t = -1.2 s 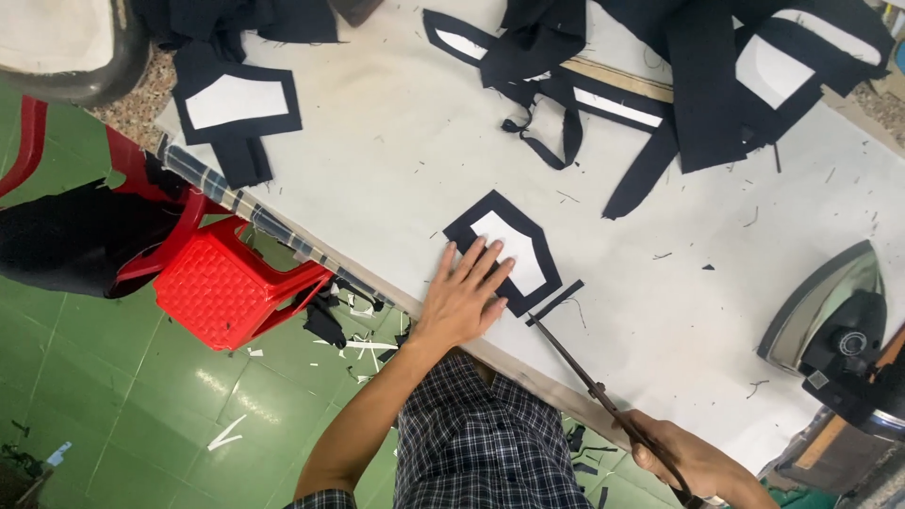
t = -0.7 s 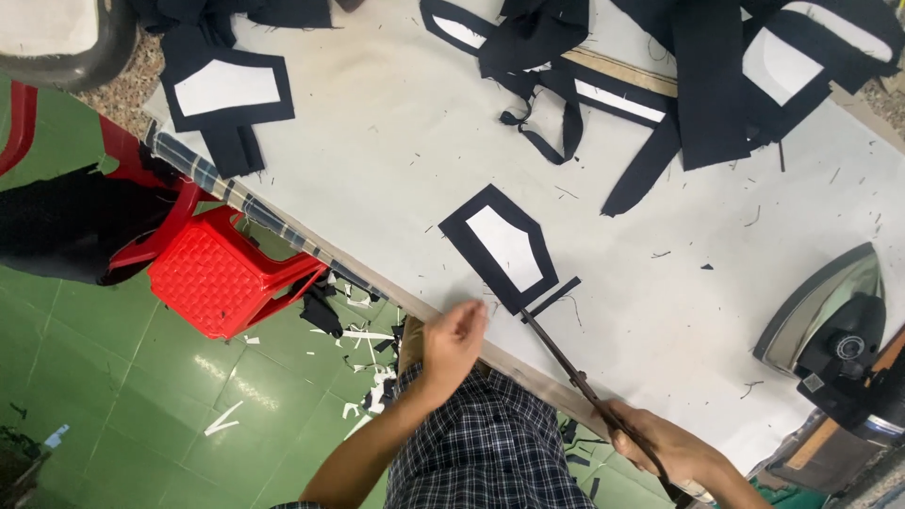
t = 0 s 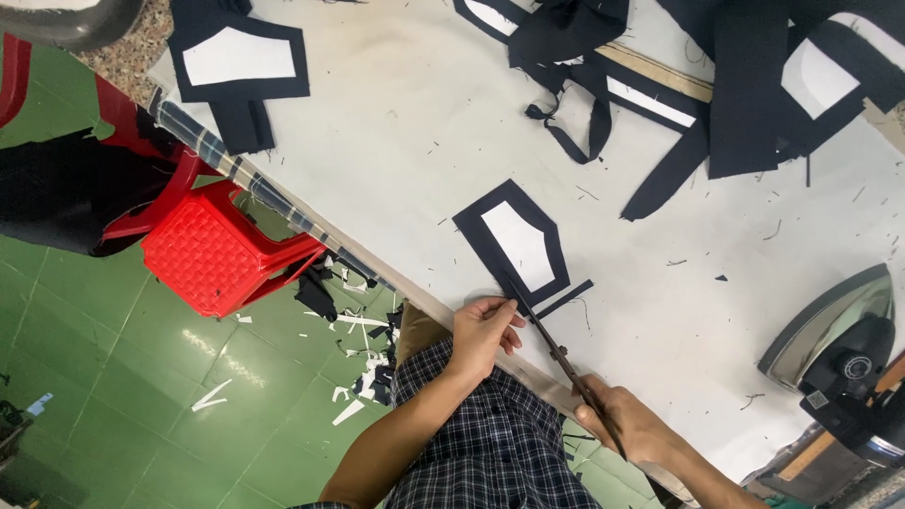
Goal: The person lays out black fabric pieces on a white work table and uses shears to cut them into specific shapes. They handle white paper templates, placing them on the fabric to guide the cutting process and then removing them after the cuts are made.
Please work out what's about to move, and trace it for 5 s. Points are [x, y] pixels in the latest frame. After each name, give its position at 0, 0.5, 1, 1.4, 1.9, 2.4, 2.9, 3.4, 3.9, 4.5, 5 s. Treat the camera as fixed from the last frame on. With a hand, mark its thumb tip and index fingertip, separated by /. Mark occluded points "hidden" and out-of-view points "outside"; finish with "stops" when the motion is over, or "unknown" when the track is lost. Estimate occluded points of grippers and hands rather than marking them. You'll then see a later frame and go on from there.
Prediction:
large metal shears: [564, 362] [539, 319] [523, 292] [603, 288] [646, 288] [633, 281] [628, 266] [626, 280] stops
trimmed black fabric piece with white template: [515, 246] [517, 242] [518, 240] [522, 240] [517, 245] [242, 60] [227, 59] stops
long curved black fabric strip: hidden hidden [486, 256] [409, 221] stops
left hand: [515, 304]/[518, 309] [516, 305]/[519, 311] [513, 305]/[516, 308] [398, 256]/[381, 242] [502, 216]/[490, 200] [198, 76]/[184, 61] [356, 87]/[345, 37] [468, 90]/[464, 43] stops
right hand: [575, 410]/[575, 413] [568, 378]/[549, 368] [535, 330]/[539, 347] [595, 352]/[598, 316] [622, 345]/[658, 307] [548, 275]/[604, 254] [616, 273]/[643, 254] outside outside outside outside

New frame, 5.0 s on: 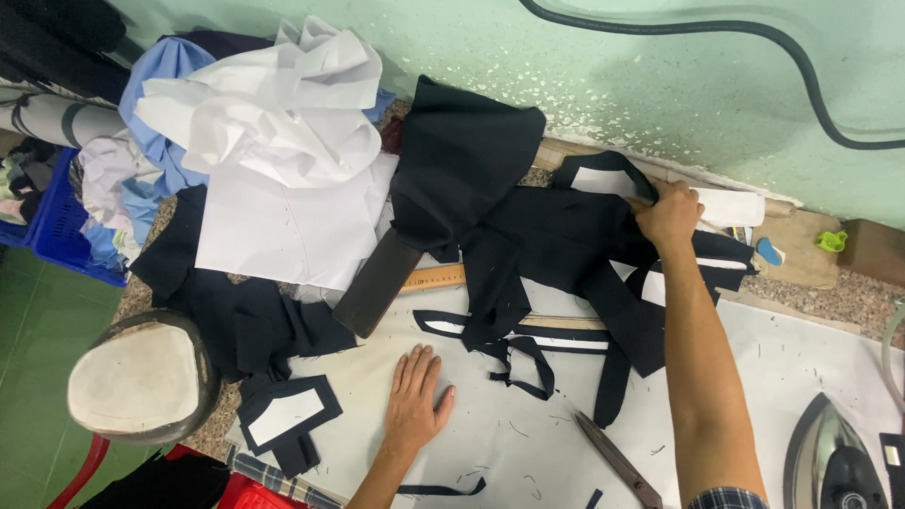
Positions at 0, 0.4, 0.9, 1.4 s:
rough-cut black fabric piece with white template: [605, 180] [681, 184] [396, 411] [266, 413]
left hand: [454, 388]/[440, 359] [454, 386]/[441, 357] [353, 450]/[405, 439] [251, 402]/[215, 400]
right hand: [631, 200]/[647, 177] [678, 190]/[706, 175] [399, 434]/[417, 411] [459, 490]/[465, 470]

